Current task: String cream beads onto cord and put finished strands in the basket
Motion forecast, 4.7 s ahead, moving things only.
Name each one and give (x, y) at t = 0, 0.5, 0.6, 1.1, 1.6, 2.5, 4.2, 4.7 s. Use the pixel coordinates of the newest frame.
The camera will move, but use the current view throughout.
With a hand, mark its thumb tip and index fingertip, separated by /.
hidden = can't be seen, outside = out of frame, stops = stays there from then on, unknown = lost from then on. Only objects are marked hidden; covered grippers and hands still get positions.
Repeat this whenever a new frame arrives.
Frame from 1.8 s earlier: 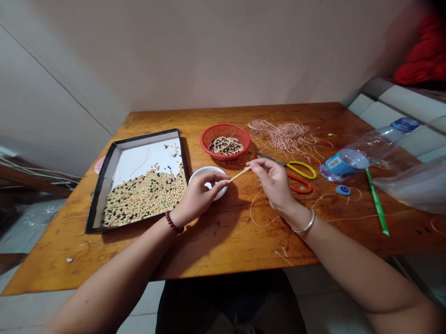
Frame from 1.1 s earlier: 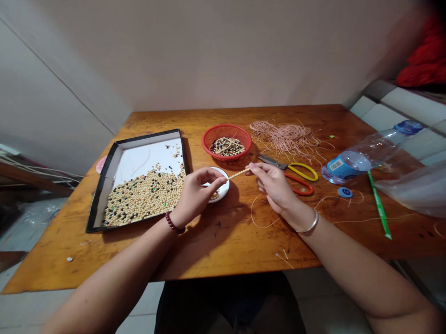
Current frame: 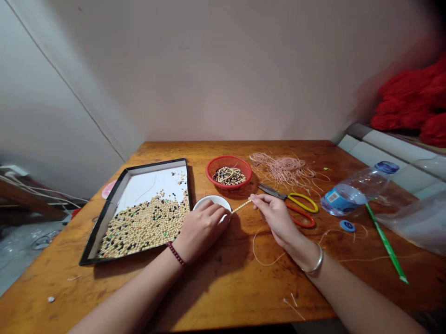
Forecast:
pink cord strung with cream beads: (241, 206) (245, 207) (245, 208) (245, 208) (243, 205) (240, 206) (238, 206) (234, 201)
left hand: (227, 216)/(227, 216) (230, 217)/(230, 217) (231, 217)/(230, 217) (229, 215)/(227, 216) (227, 214)/(224, 215) (226, 209)/(224, 208) (225, 199)/(226, 198) (220, 195)/(221, 197)
right hand: (251, 195)/(250, 201) (268, 186)/(242, 191) (266, 187)/(241, 190) (266, 189)/(239, 193) (266, 188)/(241, 192) (247, 202)/(246, 203) unknown

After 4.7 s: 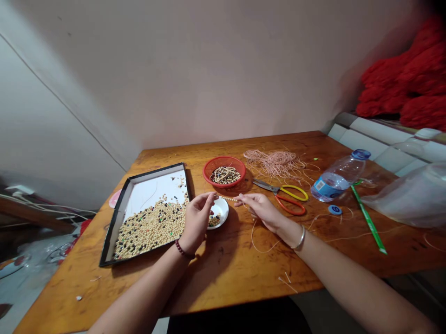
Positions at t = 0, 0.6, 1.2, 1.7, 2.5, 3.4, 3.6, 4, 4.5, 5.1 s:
pink cord strung with cream beads: (229, 199) (238, 203) (243, 198) (245, 197) (239, 202) (245, 204) (243, 204) (242, 204) (238, 200) (233, 198)
left hand: (216, 195)/(218, 196) (231, 213)/(229, 211) (249, 241)/(246, 235) (251, 248)/(246, 249) (233, 212)/(230, 212) (233, 215)/(233, 214) (232, 214)/(232, 214) (231, 214)/(230, 214) (226, 208)/(226, 209) (220, 202)/(221, 203)
right hand: (239, 197)/(233, 201) (241, 195)/(240, 196) (249, 188)/(248, 189) (250, 188)/(250, 188) (246, 191)/(246, 191) (260, 179)/(239, 187) (260, 180)/(239, 187) (260, 180)/(245, 184) (254, 190)/(254, 186) (245, 197)/(244, 201)

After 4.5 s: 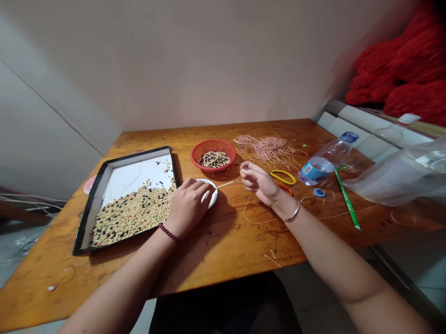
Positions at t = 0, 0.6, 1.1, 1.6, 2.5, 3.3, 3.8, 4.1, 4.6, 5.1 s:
pink cord strung with cream beads: (226, 184) (220, 182) (218, 185) (217, 186) (218, 187) (218, 190) (222, 191) stops
left hand: (212, 191)/(213, 193) (207, 185)/(207, 187) (211, 184)/(209, 184) (205, 182)/(205, 183) (205, 183)/(200, 186) (201, 182)/(198, 184) (217, 193)/(215, 193) (218, 194)/(217, 192) (214, 192)/(215, 193) (213, 192)/(211, 192)
right hand: (242, 172)/(242, 169) (233, 181)/(232, 185) (226, 185)/(227, 193) (225, 187)/(224, 194) (224, 190)/(223, 194) (227, 189)/(227, 199) (225, 187)/(222, 198) (221, 194)/(227, 202) (221, 193)/(223, 204) (221, 192)/(230, 203)

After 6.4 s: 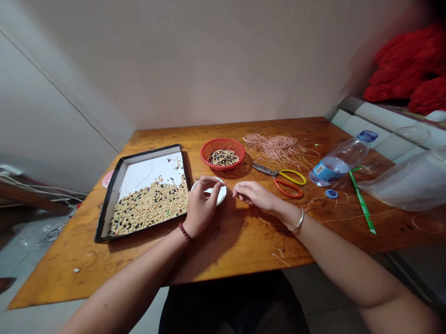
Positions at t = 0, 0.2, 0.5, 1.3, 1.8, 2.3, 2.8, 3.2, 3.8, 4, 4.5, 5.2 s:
pink cord strung with cream beads: (231, 190) (230, 188) (228, 178) (239, 197) (238, 197) (245, 201) (247, 202) (246, 202) (245, 204) (247, 202) (247, 201) (244, 202)
left hand: (221, 184)/(219, 185) (214, 179)/(211, 179) (211, 177)/(207, 177) (230, 191)/(229, 190) (230, 197)/(232, 196) (229, 194)/(230, 190) (226, 194)/(226, 194) (227, 194)/(228, 193) (234, 196)/(234, 196) (233, 196)/(233, 197) (217, 194)/(217, 192) (218, 198)/(215, 200)
right hand: (235, 188)/(234, 198) (236, 188)/(235, 196) (236, 185)/(237, 194) (242, 184)/(241, 187) (232, 187)/(231, 194) (235, 182)/(236, 190) (239, 178)/(239, 188) (236, 181)/(237, 189) (231, 191)/(231, 192) (232, 192)/(231, 191) (236, 180)/(236, 180) (229, 192)/(229, 192)

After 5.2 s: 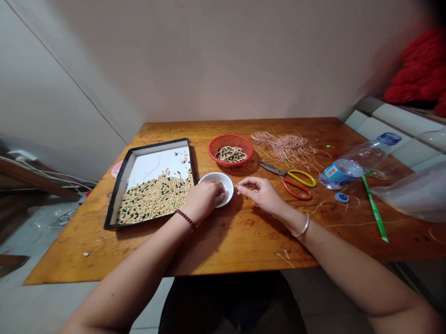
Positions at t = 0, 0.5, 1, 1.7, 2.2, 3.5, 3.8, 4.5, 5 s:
pink cord strung with cream beads: (251, 199) (239, 188) (240, 188) (240, 186) (240, 187) (239, 188) stops
left hand: (224, 194)/(221, 195) (230, 181)/(229, 182) (234, 182)/(233, 183) (237, 187)/(235, 187) (235, 181)/(234, 179) (234, 180)/(233, 174) (235, 181)/(233, 175) (234, 183)/(232, 176) (233, 190)/(237, 179)
right hand: (237, 188)/(236, 188) (241, 189)/(244, 193) (242, 190)/(247, 194) (241, 190)/(245, 194) (241, 191)/(246, 194) (241, 192)/(245, 196) (242, 192)/(246, 196) (239, 191)/(242, 195) (238, 190)/(233, 191)

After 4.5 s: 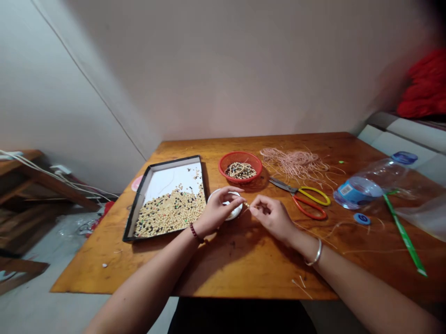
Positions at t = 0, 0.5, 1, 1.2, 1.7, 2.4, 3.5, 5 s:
pink cord strung with cream beads: (247, 206) (248, 207) (263, 225) (264, 225) (262, 228) (264, 226) (263, 229) (253, 212)
left hand: (245, 201)/(243, 193) (244, 207)/(248, 197) (227, 194)/(230, 192) (226, 212)/(227, 205) (223, 214)/(229, 209) (223, 201)/(224, 202) (227, 211)/(227, 211) (233, 204)/(233, 201)
right hand: (250, 208)/(253, 212) (249, 207)/(244, 208) (250, 203)/(246, 211) (253, 199)/(248, 206) (255, 199)/(251, 204) (260, 194)/(257, 198) (253, 201)/(249, 204) (248, 202)/(246, 213)

